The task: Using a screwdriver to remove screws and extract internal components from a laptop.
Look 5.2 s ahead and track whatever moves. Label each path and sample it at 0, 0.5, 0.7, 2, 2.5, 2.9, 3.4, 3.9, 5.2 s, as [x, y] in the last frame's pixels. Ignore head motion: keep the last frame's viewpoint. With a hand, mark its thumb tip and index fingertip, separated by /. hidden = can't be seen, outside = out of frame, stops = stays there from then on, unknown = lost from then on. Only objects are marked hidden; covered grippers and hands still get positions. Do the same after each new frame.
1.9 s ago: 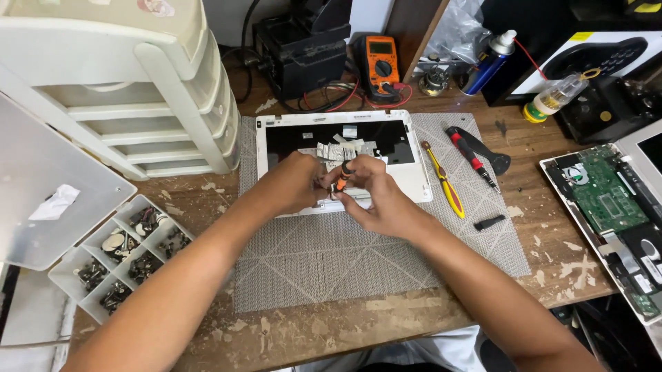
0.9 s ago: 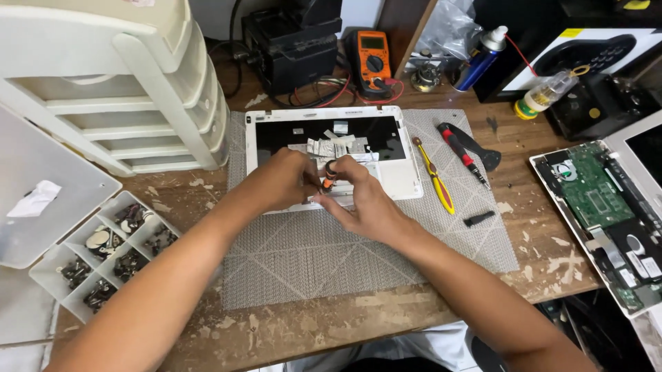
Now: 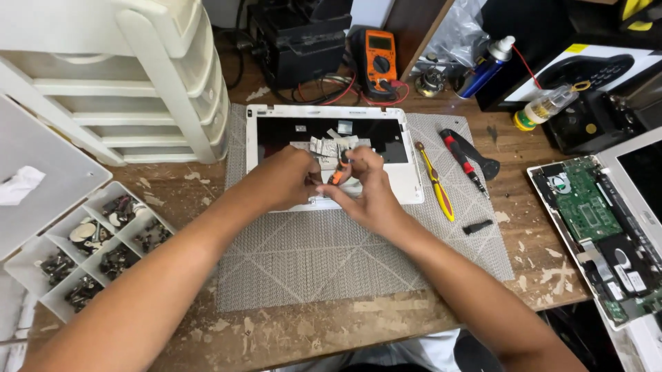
orange and black precision screwdriver: [337, 174] [333, 177] [332, 177] [332, 177] [333, 177] [333, 173] [342, 175] [357, 171] [340, 176]
right hand: [327, 187]/[349, 158] [327, 188]/[343, 162] [328, 191]/[344, 163] [329, 189]/[337, 158] [329, 193]/[337, 155] [332, 189]/[338, 158] [336, 191]/[355, 153] [350, 186]/[375, 150] [335, 190]/[354, 157]

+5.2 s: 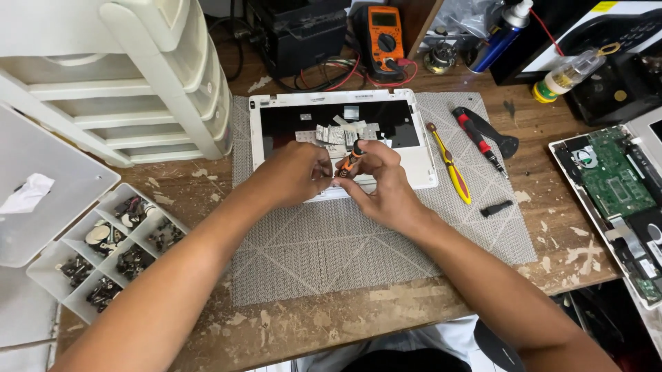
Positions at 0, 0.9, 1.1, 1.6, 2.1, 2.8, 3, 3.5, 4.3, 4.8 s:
orange and black precision screwdriver: [349, 164] [353, 157] [359, 153] [395, 141] [398, 143] [397, 143] [397, 143] [402, 142] [417, 138] [420, 139]
left hand: [323, 183]/[328, 174] [326, 184]/[325, 176] [328, 185]/[329, 177] [334, 188]/[333, 183] [332, 185]/[336, 181] [357, 179]/[362, 172] [360, 179]/[368, 173] [361, 171]/[369, 170] [358, 154]/[363, 156] [355, 153]/[361, 154]
right hand: [345, 180]/[363, 144] [342, 175]/[363, 135] [345, 174]/[374, 126] [382, 158]/[429, 105] [384, 157]/[432, 105] [376, 163]/[423, 112] [375, 163]/[422, 112] [384, 154]/[439, 105] [402, 144]/[449, 106] [402, 144]/[450, 106]

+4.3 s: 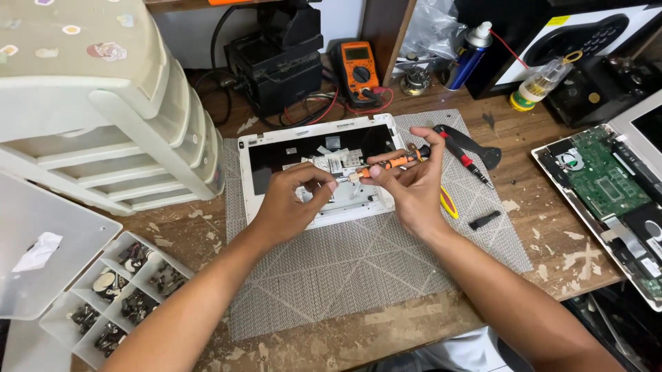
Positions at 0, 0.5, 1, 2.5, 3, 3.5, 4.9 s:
right hand: [375, 171]/[414, 132] [374, 172]/[414, 132] [372, 177]/[414, 136] [373, 173]/[412, 137] [373, 172]/[412, 138] [375, 171]/[416, 138] [367, 180]/[407, 147]

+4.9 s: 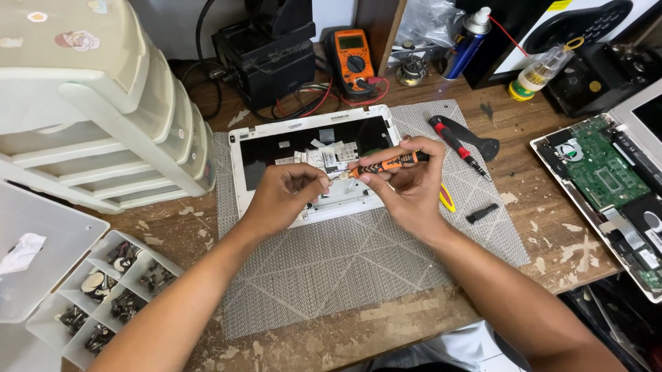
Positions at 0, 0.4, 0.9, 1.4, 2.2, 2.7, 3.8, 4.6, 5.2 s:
orange and black precision screwdriver: [385, 165] [386, 161] [385, 159] [385, 158] [362, 171] [355, 177] [347, 185] [346, 188] [349, 179]
left hand: [324, 184]/[331, 184] [327, 185]/[333, 182] [324, 184]/[331, 180] [330, 191]/[335, 187] [324, 208]/[331, 203] [323, 214]/[329, 208] [323, 213]/[330, 208] [323, 214]/[328, 207] [328, 235]/[350, 226]
right hand: [362, 175]/[403, 141] [365, 169]/[402, 136] [364, 176]/[406, 133] [368, 169]/[411, 128] [347, 189]/[377, 147] [349, 192]/[365, 155] [345, 198]/[349, 169] [339, 202]/[349, 177] [348, 194]/[356, 160]

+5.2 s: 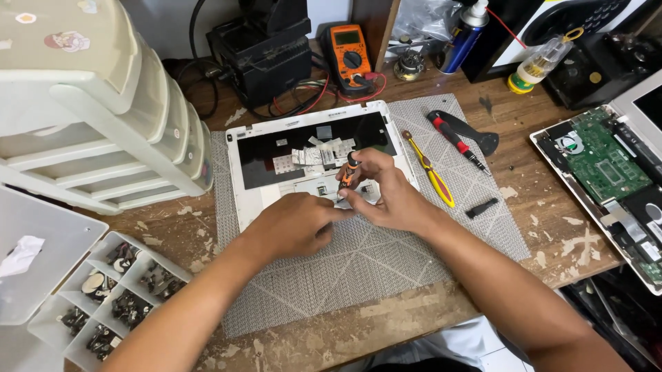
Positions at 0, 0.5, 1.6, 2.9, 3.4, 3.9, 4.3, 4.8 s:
left hand: [327, 233]/[349, 223] [320, 230]/[329, 238] [326, 227]/[331, 224] [319, 209]/[324, 204] [319, 209]/[326, 205] [321, 208]/[329, 205] [323, 209]/[330, 205] [319, 212]/[322, 203]

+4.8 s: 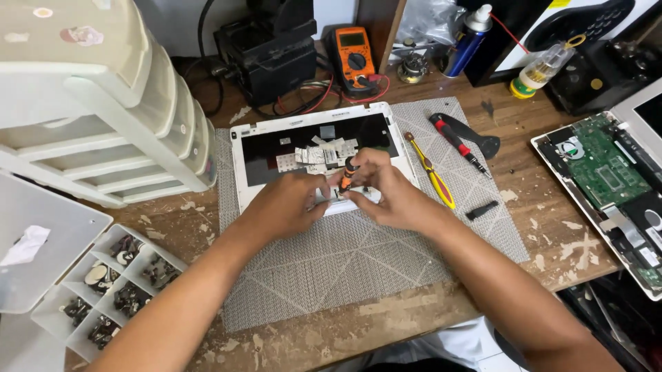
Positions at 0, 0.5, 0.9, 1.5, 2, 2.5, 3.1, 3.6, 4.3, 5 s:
orange and black precision screwdriver: [346, 178] [346, 177] [342, 180] [340, 177] [344, 182] [391, 137] [426, 142] [411, 142] [423, 159] [423, 159]
white laptop top case with black keyboard backing: [321, 159] [321, 159] [321, 159] [321, 159] [321, 159] [321, 159] [325, 161] [331, 198] [326, 198] [326, 198]
left hand: [321, 209]/[325, 200] [321, 211]/[325, 205] [323, 207]/[328, 203] [323, 208]/[328, 204] [324, 209]/[330, 205] [329, 214]/[337, 209] [325, 216]/[326, 210] [334, 237]/[338, 238] [313, 189]/[318, 166] [313, 189]/[323, 165]
right hand: [345, 194]/[351, 161] [343, 193]/[351, 161] [335, 195]/[345, 161] [334, 192]/[345, 160] [341, 196]/[349, 166] [381, 159]/[400, 105] [427, 162]/[422, 134] [407, 158]/[400, 132] [352, 175]/[343, 170] [340, 176]/[331, 162]

